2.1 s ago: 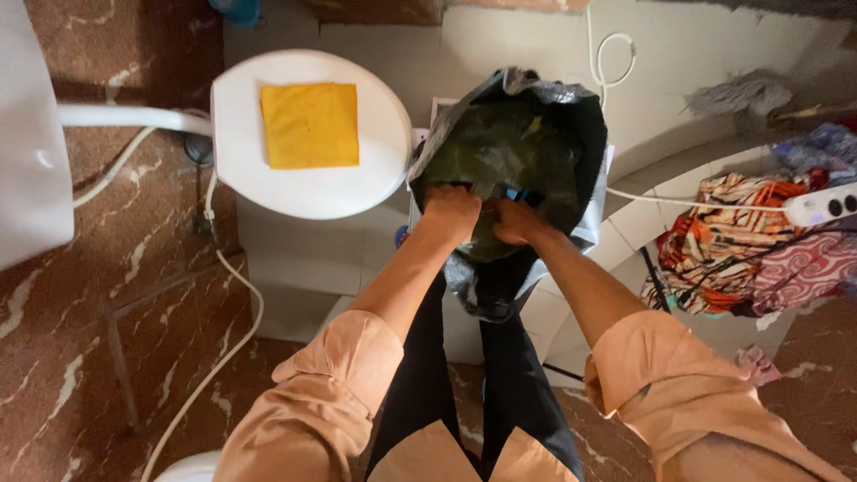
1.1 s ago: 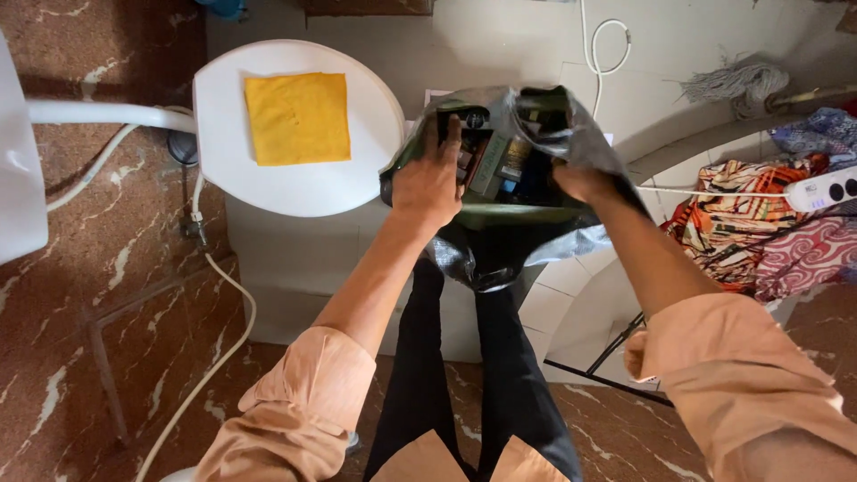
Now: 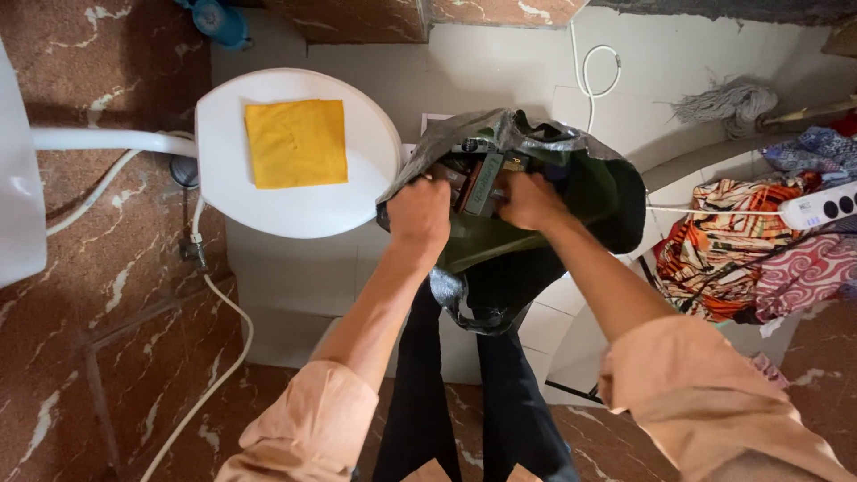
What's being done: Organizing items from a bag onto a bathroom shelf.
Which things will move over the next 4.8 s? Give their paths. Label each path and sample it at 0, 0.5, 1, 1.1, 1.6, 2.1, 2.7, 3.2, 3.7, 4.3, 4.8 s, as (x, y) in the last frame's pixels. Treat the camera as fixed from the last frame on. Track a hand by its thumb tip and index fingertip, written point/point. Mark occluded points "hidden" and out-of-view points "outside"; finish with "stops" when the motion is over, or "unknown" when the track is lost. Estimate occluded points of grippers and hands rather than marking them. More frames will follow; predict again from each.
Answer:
black shopping bag with green liner: (509, 214) (506, 206) (509, 192) (507, 190) (512, 192) (513, 194) (524, 198) (514, 210) (512, 252) outside outside
long white and green toothpaste box: (482, 183) hidden hidden hidden hidden hidden hidden (486, 181) (491, 289) hidden hidden
left hand: (434, 208)/(432, 177) (411, 191)/(417, 183) (408, 184)/(413, 177) (411, 187)/(416, 177) (412, 191)/(418, 176) (412, 199)/(420, 184) (415, 183)/(426, 151) (430, 208)/(439, 171) (465, 276)/(471, 188) (458, 328)/(434, 226) unknown
right hand: (501, 212)/(495, 182) (474, 197)/(478, 170) (427, 201)/(434, 176) (430, 203)/(435, 179) (459, 212)/(454, 191) (479, 210)/(465, 197) (489, 213)/(467, 201) (504, 197)/(491, 186) (529, 232)/(524, 195) (689, 374)/(681, 231) unknown

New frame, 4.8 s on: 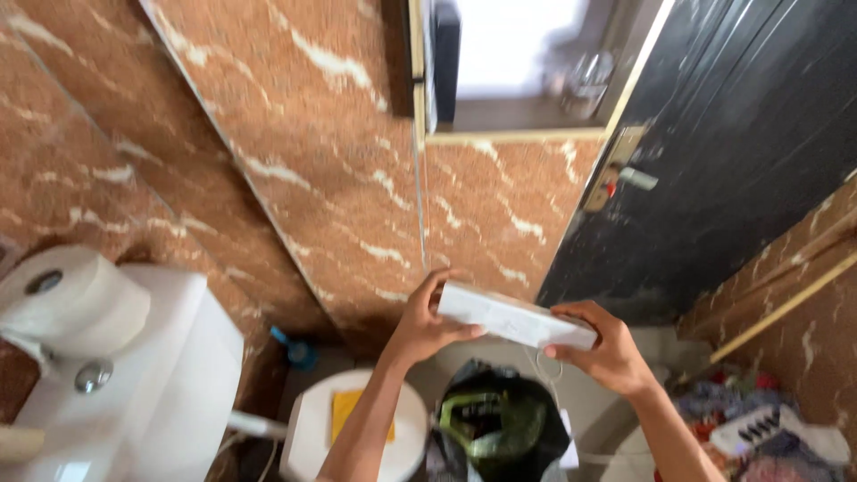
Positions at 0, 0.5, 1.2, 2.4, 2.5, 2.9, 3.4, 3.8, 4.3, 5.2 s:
long white and green toothpaste box: (516, 319) (560, 213) (584, 104) (479, 54) (471, 51) (421, 56) (401, 75) (399, 73) (430, 29) outside
white toothpaste tube: hidden outside outside outside outside outside outside (497, 0) outside outside
left hand: (480, 335)/(465, 273) (510, 228)/(488, 180) (530, 127)/(496, 82) (426, 75)/(399, 28) (421, 76)/(390, 30) (380, 93)/(333, 56) (361, 110)/(317, 76) (359, 110)/(314, 77) (386, 62)/(342, 23) outside
right hand: (548, 353)/(555, 312) (604, 237)/(620, 192) (637, 130)/(662, 63) (561, 39)/(587, 2) (561, 11)/outside outside outside (517, 4)/outside outside outside

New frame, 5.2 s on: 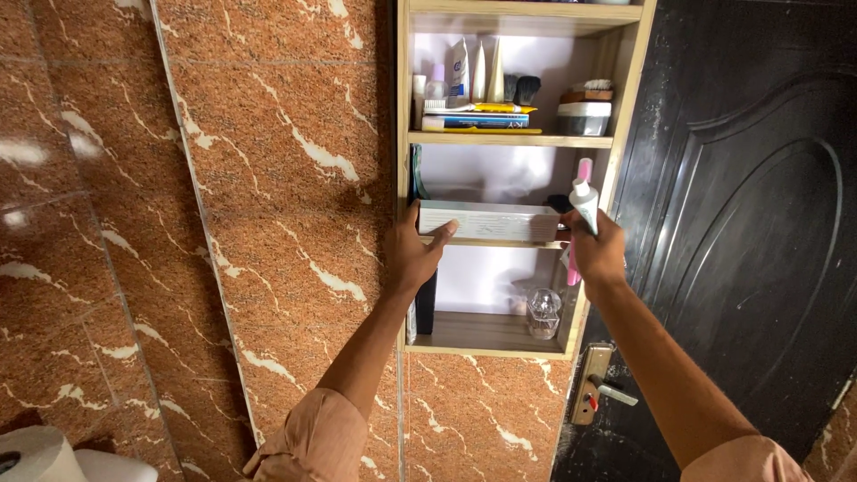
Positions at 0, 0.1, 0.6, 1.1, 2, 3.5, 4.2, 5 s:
long white and green toothpaste box: (487, 221) (487, 222) (486, 220) (488, 220) (471, 228) stops
white toothpaste tube: (585, 206) (574, 208) (551, 219) (549, 224) (486, 312) (466, 204) (465, 204) hidden
pink toothbrush: (577, 228) (572, 230) (560, 213) (554, 210) (488, 325) (413, 332) (423, 316) (408, 321)
left hand: (456, 223)/(437, 214) (454, 224)/(434, 217) (457, 225)/(432, 205) (449, 232)/(430, 199) (465, 268)/(480, 272) (395, 279)/(412, 273) (397, 255)/(421, 250) (381, 265)/(404, 257)
right hand: (576, 221)/(564, 223) (569, 226)/(560, 224) (559, 235)/(555, 222) (557, 241)/(553, 222) (487, 313)/(471, 312) (482, 214)/(476, 196) (479, 222)/(472, 190) (484, 202)/(479, 205)

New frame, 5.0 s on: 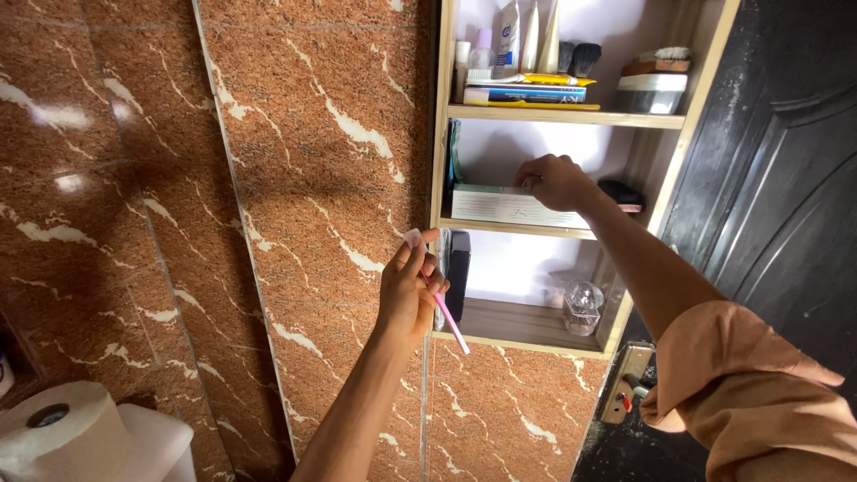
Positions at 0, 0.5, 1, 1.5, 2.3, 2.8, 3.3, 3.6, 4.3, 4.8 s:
pink toothbrush: (441, 299) (458, 270) (496, 200) (513, 189) (512, 187) (533, 187) hidden hidden hidden hidden
left hand: (416, 241)/(439, 235) (417, 209)/(449, 205) (459, 170)/(478, 157) (450, 205)/(424, 187) (434, 244)/(419, 224) (434, 252)/(421, 232) (428, 284)/(423, 267) (439, 336)/(437, 321) outside outside
right hand: (524, 181)/(518, 184) (549, 175)/(532, 166) (529, 220)/(515, 207) (544, 188)/(532, 186) (559, 201)/(527, 192) (559, 198)/(534, 188) (575, 239)/(566, 231) (569, 354)/(563, 341) outside outside

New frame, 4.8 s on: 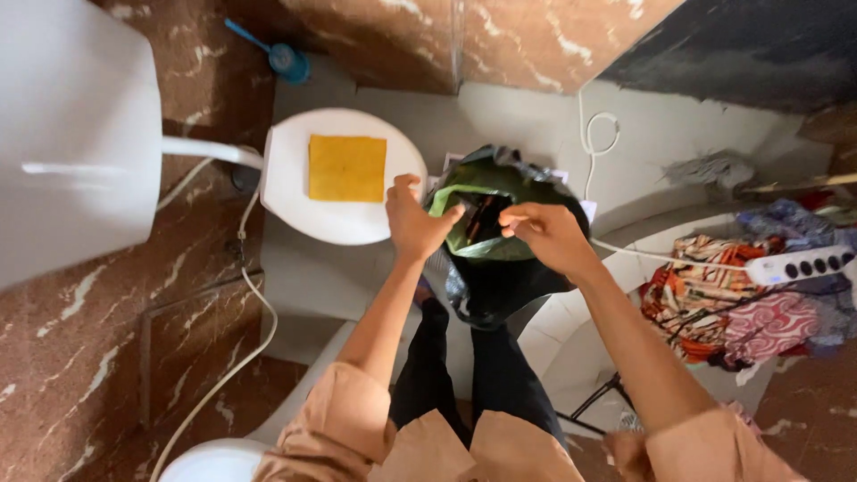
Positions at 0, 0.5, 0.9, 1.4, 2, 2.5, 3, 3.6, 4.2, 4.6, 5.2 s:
black shopping bag with green liner: (506, 234) (493, 221) (484, 206) (486, 208) (504, 214) (516, 215) (519, 218) (506, 210) (509, 210) (516, 225) (523, 257)
left hand: (458, 207)/(415, 180) (460, 222)/(409, 179) (461, 221)/(421, 187) (448, 220)/(410, 181) (502, 238)/(509, 218) (471, 211)/(468, 197) (444, 201)/(450, 198) (438, 198)/(455, 172) (448, 197)/(462, 162) (445, 201)/(459, 171) (478, 191)/(460, 179)
right hand: (513, 225)/(504, 218) (502, 282)/(485, 273) (497, 243)/(489, 228) (530, 205)/(547, 201) (509, 220)/(503, 206) (556, 189)/(554, 158) (554, 193)/(549, 170) (474, 222)/(477, 193) (456, 210)/(465, 199) (466, 220)/(478, 194) (539, 212)/(558, 173)

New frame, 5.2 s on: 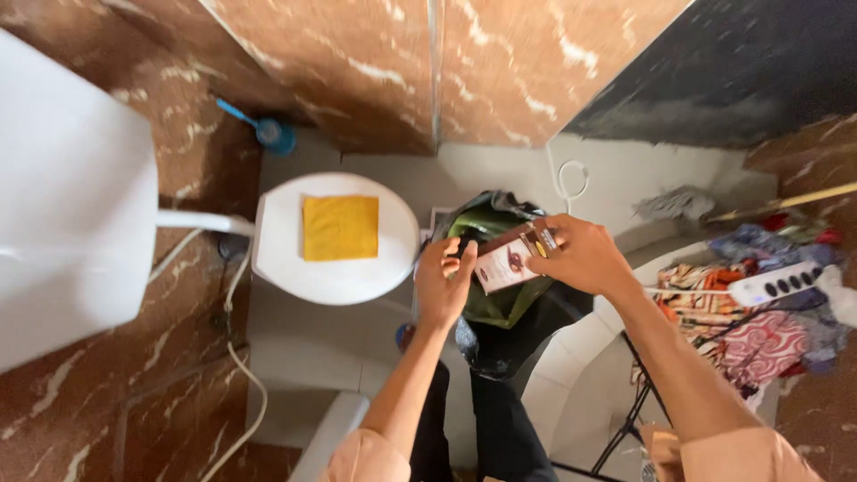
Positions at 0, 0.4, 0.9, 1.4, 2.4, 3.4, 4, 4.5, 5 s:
brown perfume box: (513, 257) (563, 244) (674, 182) (849, 5) hidden hidden hidden hidden hidden
left hand: (474, 248)/(455, 238) (510, 221)/(524, 205) (540, 98)/(691, 123) outside unknown
right hand: (534, 263)/(544, 226) (600, 259)/(627, 174) (631, 325)/outside unknown

